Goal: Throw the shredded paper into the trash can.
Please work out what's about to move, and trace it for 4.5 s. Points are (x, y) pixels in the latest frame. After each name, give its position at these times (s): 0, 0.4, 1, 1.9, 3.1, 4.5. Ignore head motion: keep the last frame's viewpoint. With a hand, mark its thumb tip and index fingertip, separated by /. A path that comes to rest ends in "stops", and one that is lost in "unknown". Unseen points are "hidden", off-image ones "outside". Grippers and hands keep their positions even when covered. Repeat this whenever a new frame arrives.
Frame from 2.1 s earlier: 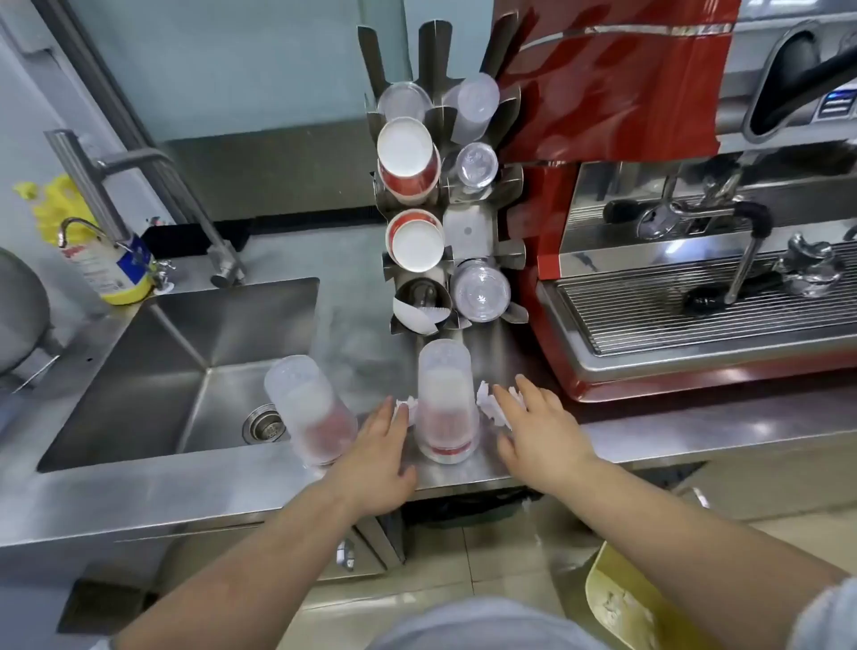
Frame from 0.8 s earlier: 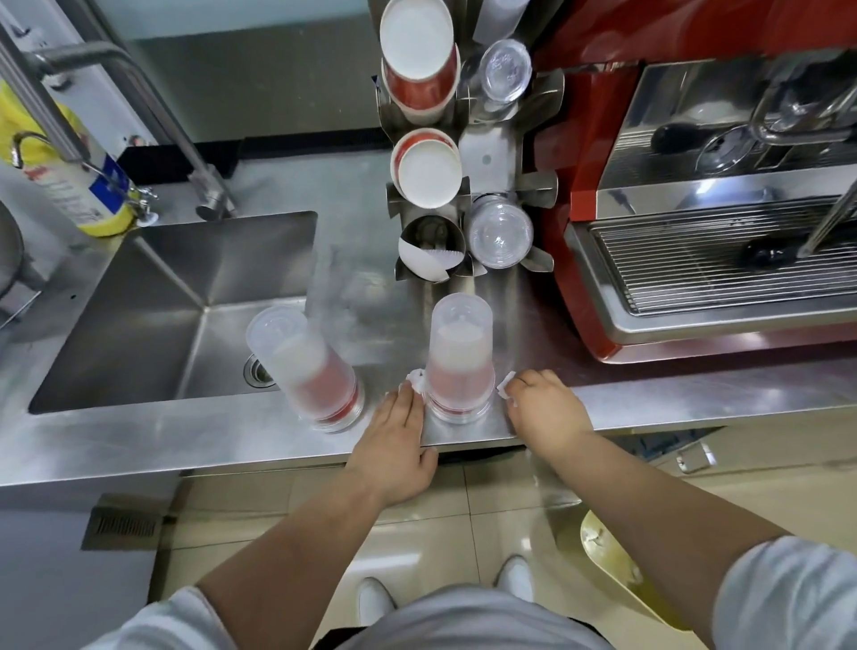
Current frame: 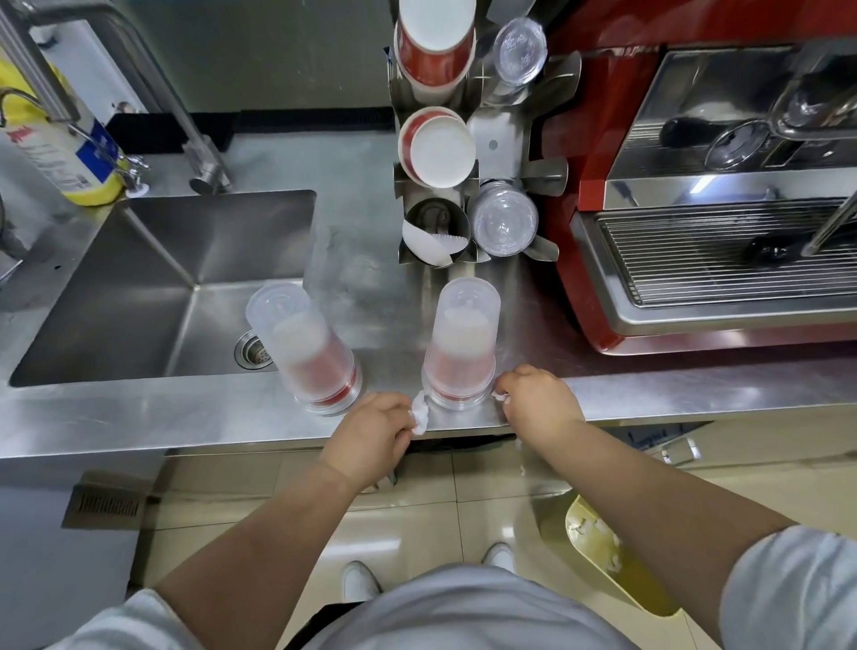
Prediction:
white paper scraps: (419, 414) (416, 422) (413, 430) (465, 411) outside (599, 534)
white paper scraps: (501, 397) (501, 401) (518, 410) (535, 398) outside (632, 566)
left hand: (399, 445)/(409, 437) (403, 427)/(424, 401) (405, 428)/(421, 421) (457, 408)/(473, 402) outside (597, 531)/(596, 530)
right hand: (516, 400)/(497, 389) (514, 405)/(500, 396) (520, 405)/(511, 406) (552, 392)/(526, 390) outside (632, 567)/(629, 561)

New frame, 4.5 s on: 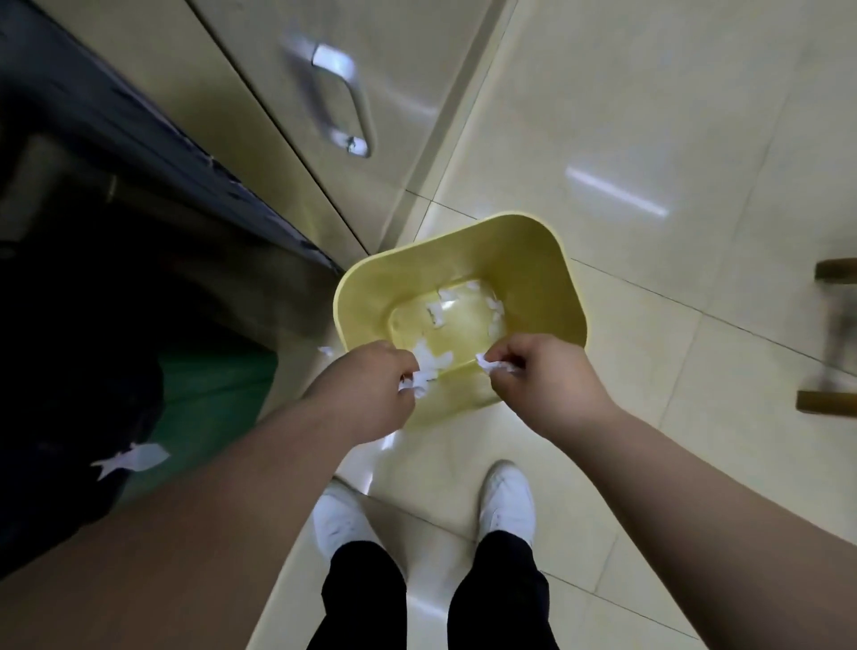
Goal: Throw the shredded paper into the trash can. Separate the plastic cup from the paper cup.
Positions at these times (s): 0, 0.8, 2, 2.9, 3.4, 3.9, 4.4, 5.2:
white paper scraps: (416, 383) (434, 371) (440, 398) hidden hidden hidden hidden hidden
white paper scraps: (493, 363) (484, 346) (494, 382) hidden hidden hidden hidden hidden
left hand: (412, 381)/(406, 387) (420, 365)/(423, 363) (404, 417)/(406, 387) unknown
right hand: (494, 366)/(484, 360) (489, 344)/(477, 336) (554, 373)/(539, 356) unknown

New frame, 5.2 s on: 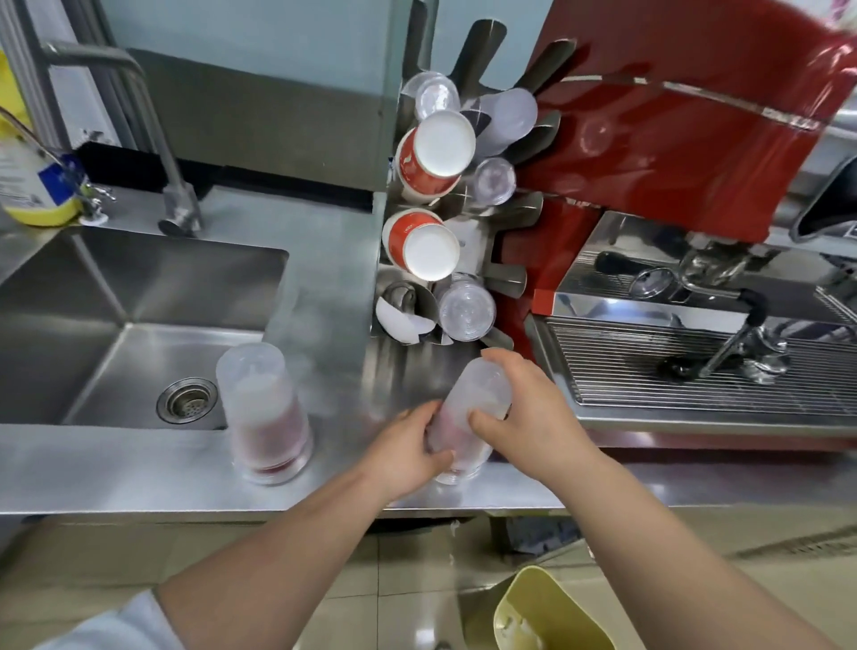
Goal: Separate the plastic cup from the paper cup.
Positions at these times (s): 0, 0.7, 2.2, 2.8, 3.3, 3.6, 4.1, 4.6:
tall frosted plastic cup: (467, 414) (497, 390) (378, 442) (373, 444) (381, 441) (391, 445) (394, 457) (394, 457)
left hand: (456, 457)/(450, 411) (479, 435)/(476, 392) (364, 488)/(372, 430) (358, 482)/(356, 427) (374, 462)/(369, 414) (381, 450)/(375, 421) (347, 310)/(339, 280) (190, 415)/(203, 364)
right hand: (473, 411)/(481, 344) (505, 386)/(511, 320) (377, 454)/(376, 385) (374, 449)/(373, 383) (393, 434)/(374, 378) (396, 428)/(378, 369) (388, 347)/(365, 315) (239, 389)/(212, 327)

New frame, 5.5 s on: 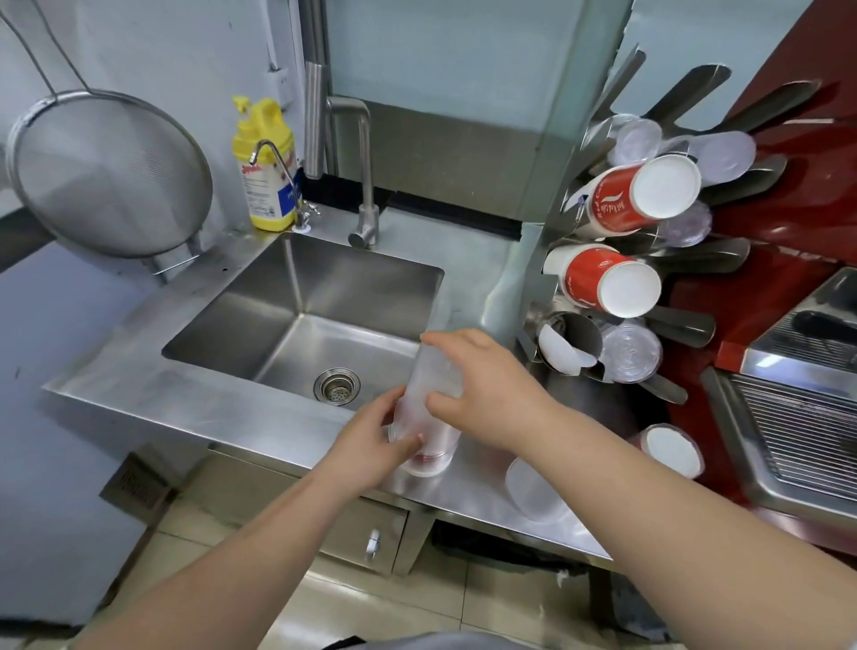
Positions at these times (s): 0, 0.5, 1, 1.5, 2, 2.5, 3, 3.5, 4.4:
tall frosted plastic cup: (428, 398) (434, 384) (535, 325) (641, 404) (574, 444) (552, 463) (548, 465) (547, 458) (547, 452)
left hand: (419, 441)/(418, 395) (422, 426)/(417, 376) (494, 387)/(490, 311) (597, 455)/(582, 378) (548, 491)/(543, 428) (529, 505)/(536, 458) (525, 506)/(526, 461) (522, 500)/(527, 460) (544, 432)/(530, 419)
right hand: (429, 395)/(420, 330) (437, 379)/(427, 314) (551, 318)/(547, 209) (673, 408)/(678, 316) (588, 448)/(585, 378) (559, 467)/(553, 401) (558, 469)/(555, 405) (553, 458)/(549, 395) (570, 406)/(550, 377)

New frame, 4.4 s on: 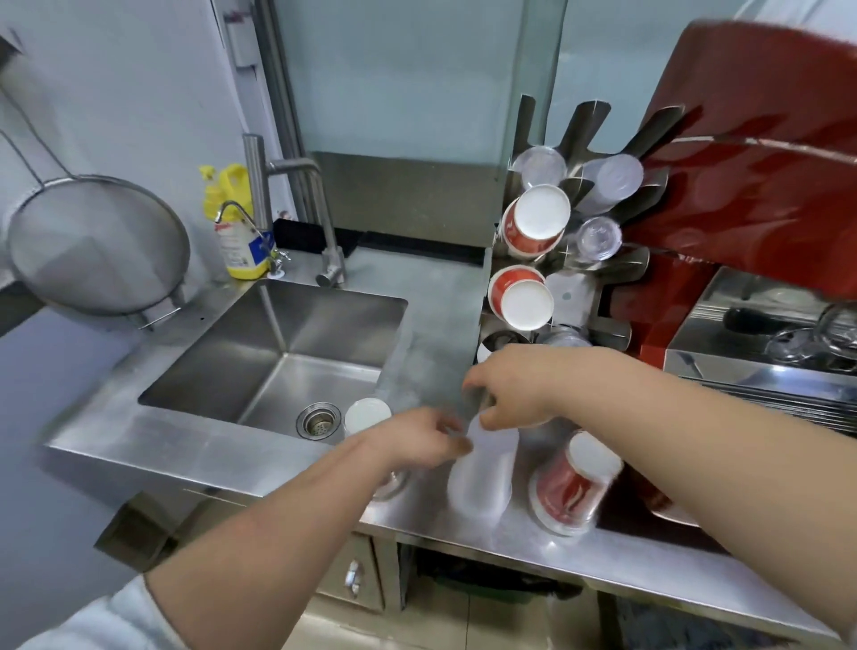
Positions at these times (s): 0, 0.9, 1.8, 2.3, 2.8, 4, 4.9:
clear plastic cup: (374, 442) (362, 447) (367, 434) (349, 381) (268, 405) (271, 453) (269, 449)
left hand: (470, 445)/(464, 434) (341, 474)/(353, 434) (353, 472)/(358, 426) (339, 423)/(337, 376) (272, 454)/(261, 400) (269, 492)/(265, 452) (241, 457)/(249, 433)
right hand: (476, 416)/(466, 392) (352, 444)/(344, 390) (363, 430)/(362, 373) (334, 380)/(326, 312) (251, 412)/(248, 346) (262, 448)/(252, 400) (265, 432)/(251, 395)

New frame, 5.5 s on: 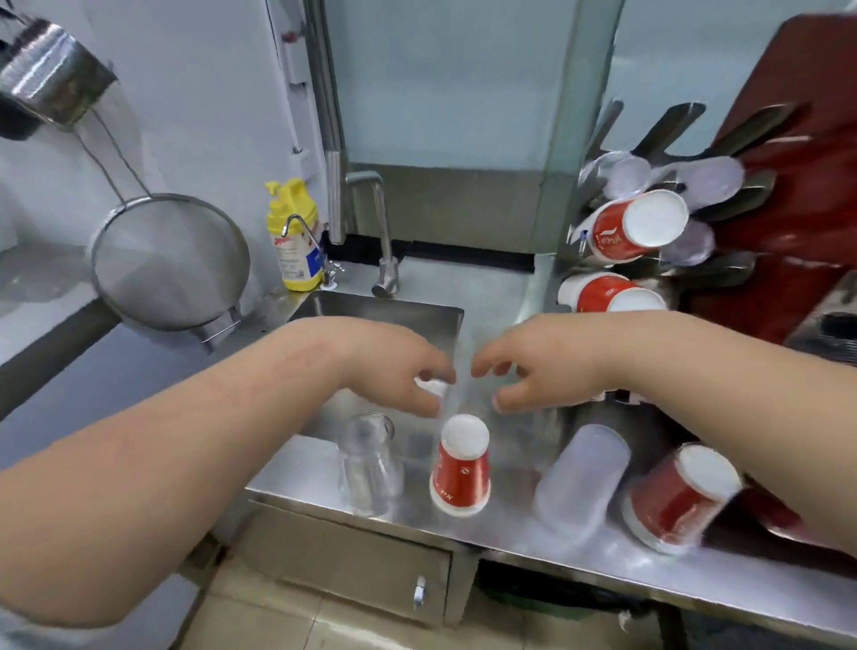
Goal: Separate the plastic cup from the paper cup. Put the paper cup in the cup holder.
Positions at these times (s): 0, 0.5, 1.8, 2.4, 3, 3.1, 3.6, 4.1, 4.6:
clear plastic cup: (680, 499) (680, 499) (707, 491) (751, 445) (678, 339) (624, 323) (371, 344) (352, 404) (357, 441)
left hand: (444, 404)/(458, 376) (735, 451)/(739, 427) (711, 489)/(740, 430) (740, 451)/(766, 371) (670, 365)/(708, 247) (626, 351)/(642, 227) (364, 368)/(360, 270) (348, 415)/(340, 343) (357, 444)/(347, 382)
right hand: (487, 398)/(463, 368) (794, 480)/(763, 436) (722, 531)/(710, 502) (769, 488)/(767, 465) (701, 382)/(699, 353) (656, 373)/(647, 338) (399, 374)/(395, 346) (379, 438)/(372, 402) (378, 467)/(380, 432)

